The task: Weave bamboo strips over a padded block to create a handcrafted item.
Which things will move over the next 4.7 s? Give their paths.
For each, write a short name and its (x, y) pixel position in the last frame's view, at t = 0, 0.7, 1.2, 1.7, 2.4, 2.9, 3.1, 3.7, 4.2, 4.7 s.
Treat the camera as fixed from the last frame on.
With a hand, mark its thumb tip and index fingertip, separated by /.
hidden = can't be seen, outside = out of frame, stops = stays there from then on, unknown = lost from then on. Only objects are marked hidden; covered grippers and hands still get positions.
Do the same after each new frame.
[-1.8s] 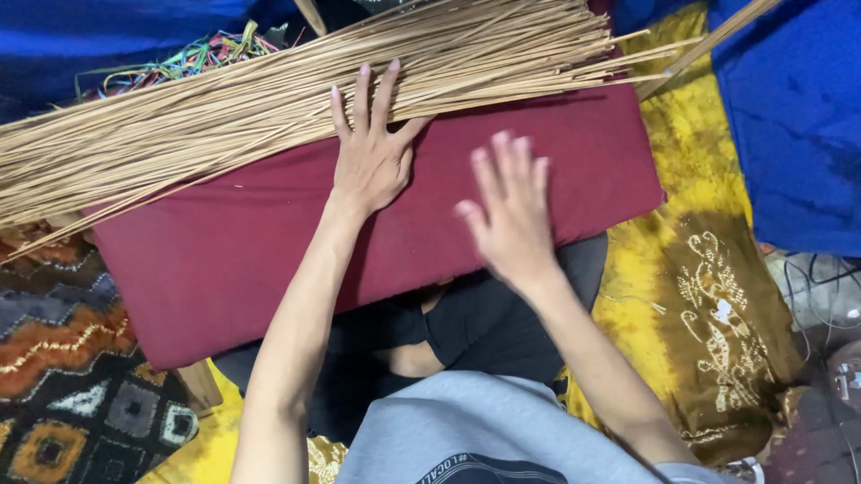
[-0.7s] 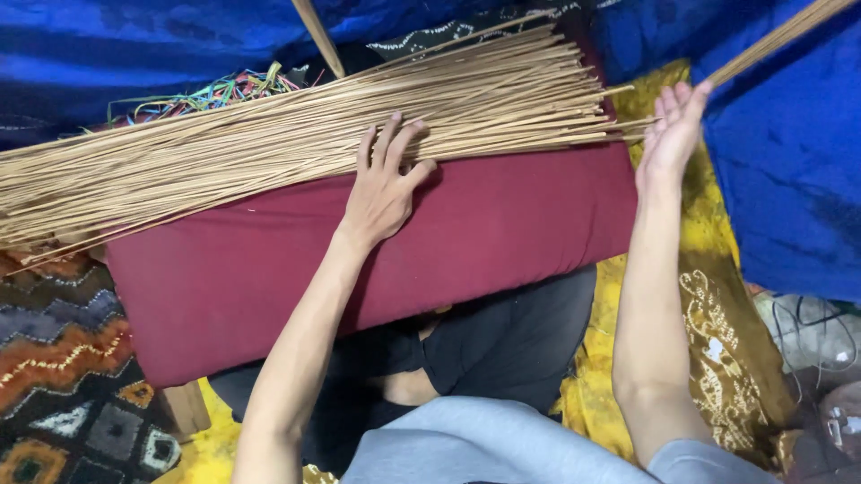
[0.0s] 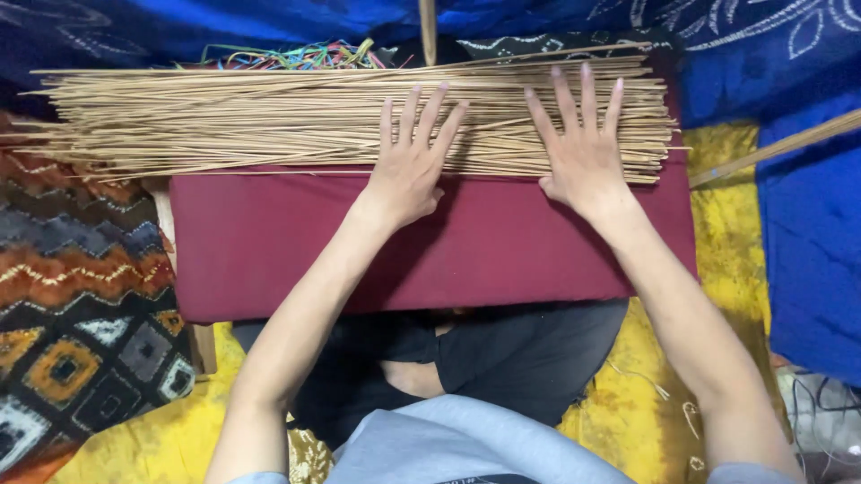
large bundle of bamboo strips: (357, 121) (355, 121) (358, 122) (357, 126) (366, 116) (366, 126) (369, 117) (379, 123) (385, 119) (373, 121)
left hand: (438, 199)/(463, 104) (374, 165)/(381, 91) (387, 173)/(382, 97) (377, 164)/(384, 85) (465, 251)/(456, 199) (466, 252)/(456, 198) (465, 253)/(455, 200) (404, 188)/(391, 181) (350, 161)/(353, 162) (357, 163)/(360, 167)
right hand: (544, 182)/(525, 89) (507, 180)/(509, 95) (509, 181)/(503, 96) (514, 174)/(504, 107) (515, 163)/(483, 72) (504, 192)/(475, 82) (517, 162)/(492, 67) (524, 148)/(507, 64) (530, 158)/(517, 70) (507, 160)/(502, 157)

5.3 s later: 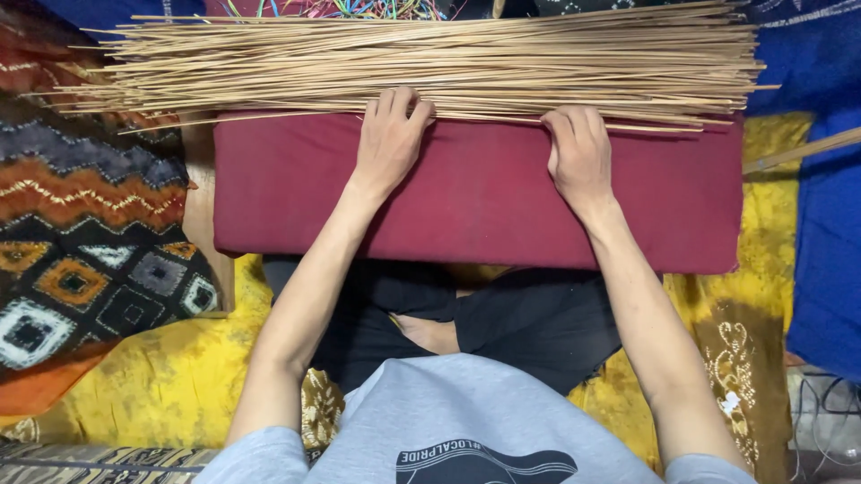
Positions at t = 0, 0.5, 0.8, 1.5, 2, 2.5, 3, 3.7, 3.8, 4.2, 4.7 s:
small bunch of bamboo strips: (424, 117) (403, 137) (395, 143) (390, 195) (353, 201) (301, 197) (410, 185) (452, 172) (451, 171) (414, 176) (429, 181)
left hand: (430, 117)/(427, 111) (436, 142)/(435, 135) (436, 146)/(429, 139) (461, 188)/(467, 182) (481, 194)/(485, 187) (465, 205)/(481, 195) (465, 194)/(463, 186) (455, 179)/(464, 165) (435, 178)/(438, 162) (437, 183)/(431, 175) (454, 184)/(453, 181)
right hand: (553, 121)/(546, 121) (553, 151)/(545, 146) (570, 148)/(555, 145) (752, 182)/(720, 146) (692, 193)/(678, 164) (528, 212)/(516, 201) (540, 198)/(533, 182) (559, 181)/(551, 177) (559, 182)/(550, 179) (574, 181)/(558, 169) (513, 190)/(510, 180)

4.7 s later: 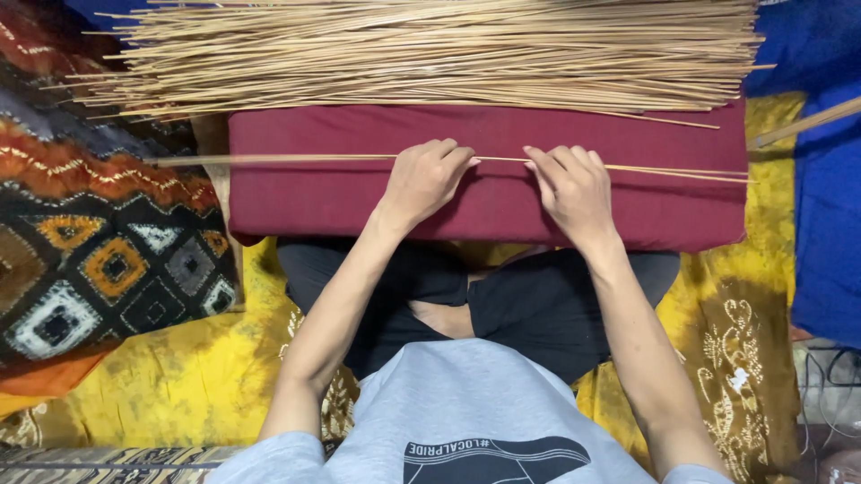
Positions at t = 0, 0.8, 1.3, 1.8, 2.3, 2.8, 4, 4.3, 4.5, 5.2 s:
small bunch of bamboo strips: (447, 159) (455, 74) hidden hidden hidden hidden hidden hidden hidden hidden
left hand: (472, 160)/(470, 157) (429, 75)/(465, 63) (442, 86)/(467, 69) (447, 134)/(451, 107) (465, 160)/(454, 115) (425, 173)/(393, 123) (322, 131)/(294, 97) (384, 150)/(377, 112) (346, 149)/(320, 102) (235, 153)/(201, 184)
right hand: (529, 165)/(526, 155) (540, 79)/(533, 69) (543, 88)/(539, 67) (527, 142)/(522, 121) (555, 119)/(553, 99) (496, 131)/(495, 105) (439, 126)/(428, 104) (386, 111)/(383, 109) (380, 107)/(369, 90) (381, 108)/(367, 92)

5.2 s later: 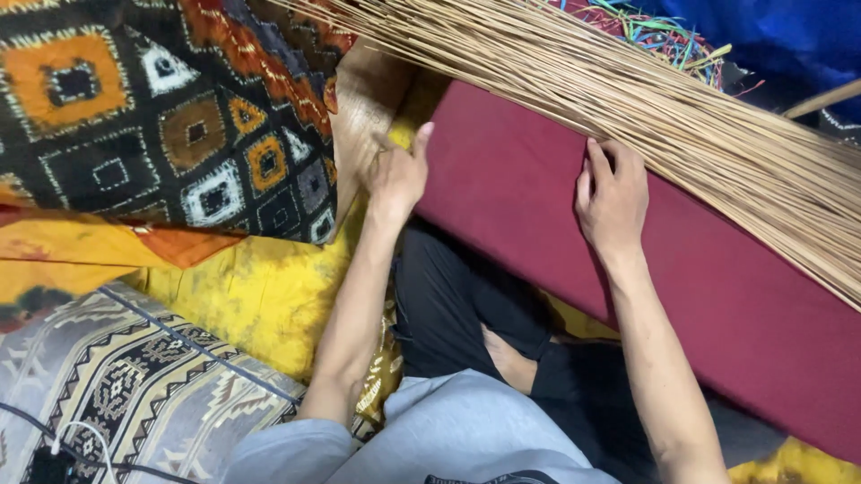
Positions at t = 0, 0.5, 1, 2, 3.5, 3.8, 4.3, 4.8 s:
left hand: (431, 131)/(376, 136) (579, 200)/(585, 149) (603, 222)/(598, 182) (699, 272)/(765, 268) (676, 216)/(691, 210) (696, 225)/(698, 225) (678, 326)/(705, 283) (650, 347)/(688, 309)
right hand: (593, 163)/(590, 142) (593, 211)/(613, 173) (807, 327)/(851, 316) (841, 373)/outside (786, 284)/(788, 277) (772, 272)/(789, 273) (733, 279)/(743, 260) (736, 282)/(734, 261)

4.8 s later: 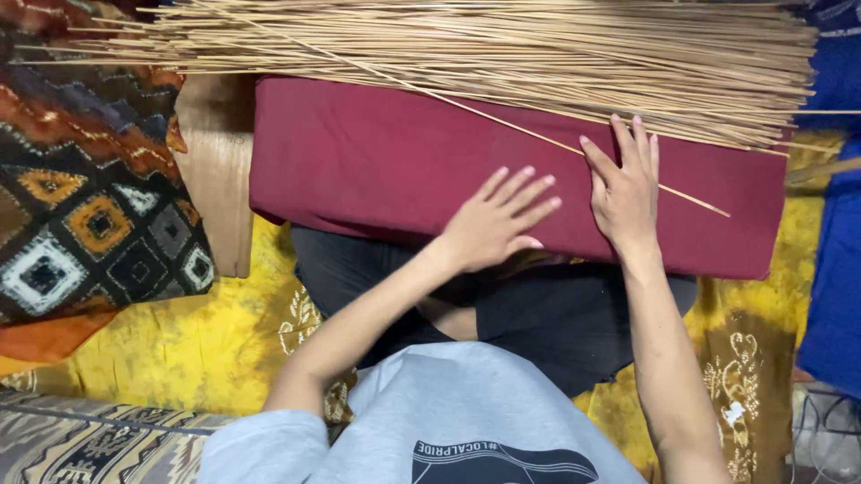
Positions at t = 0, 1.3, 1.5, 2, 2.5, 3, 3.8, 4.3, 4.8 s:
single bamboo strip: (451, 102) (420, 160) (378, 182) (300, 173) (310, 169) (309, 176) (309, 174) (337, 168) (388, 173)
left hand: (543, 249)/(559, 200) (571, 192)/(578, 179) (522, 191)/(527, 184) (519, 198)/(538, 194) (532, 192)/(535, 189) (529, 194)/(524, 194) (533, 189)/(534, 188) (518, 188)/(520, 185) (511, 186)/(511, 183)
right hand: (592, 160)/(582, 140) (592, 197)/(580, 185) (618, 199)/(612, 192) (570, 207)/(565, 199) (584, 209)/(588, 181) (592, 204)/(595, 178) (576, 197)/(570, 186) (581, 201)/(574, 195) (578, 199)/(571, 193)

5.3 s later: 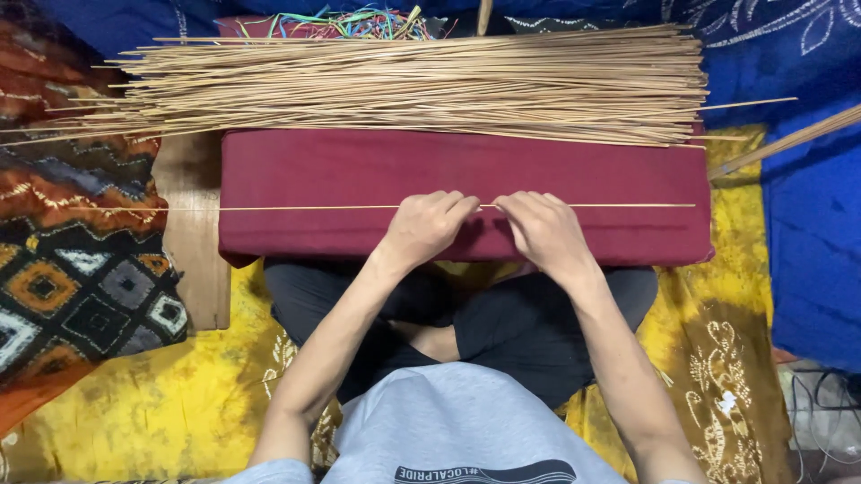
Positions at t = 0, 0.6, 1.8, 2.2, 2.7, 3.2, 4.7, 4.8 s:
single bamboo strip: (390, 207) (417, 200) (418, 200) (415, 200) (414, 199) (415, 204) (403, 205) (404, 206)

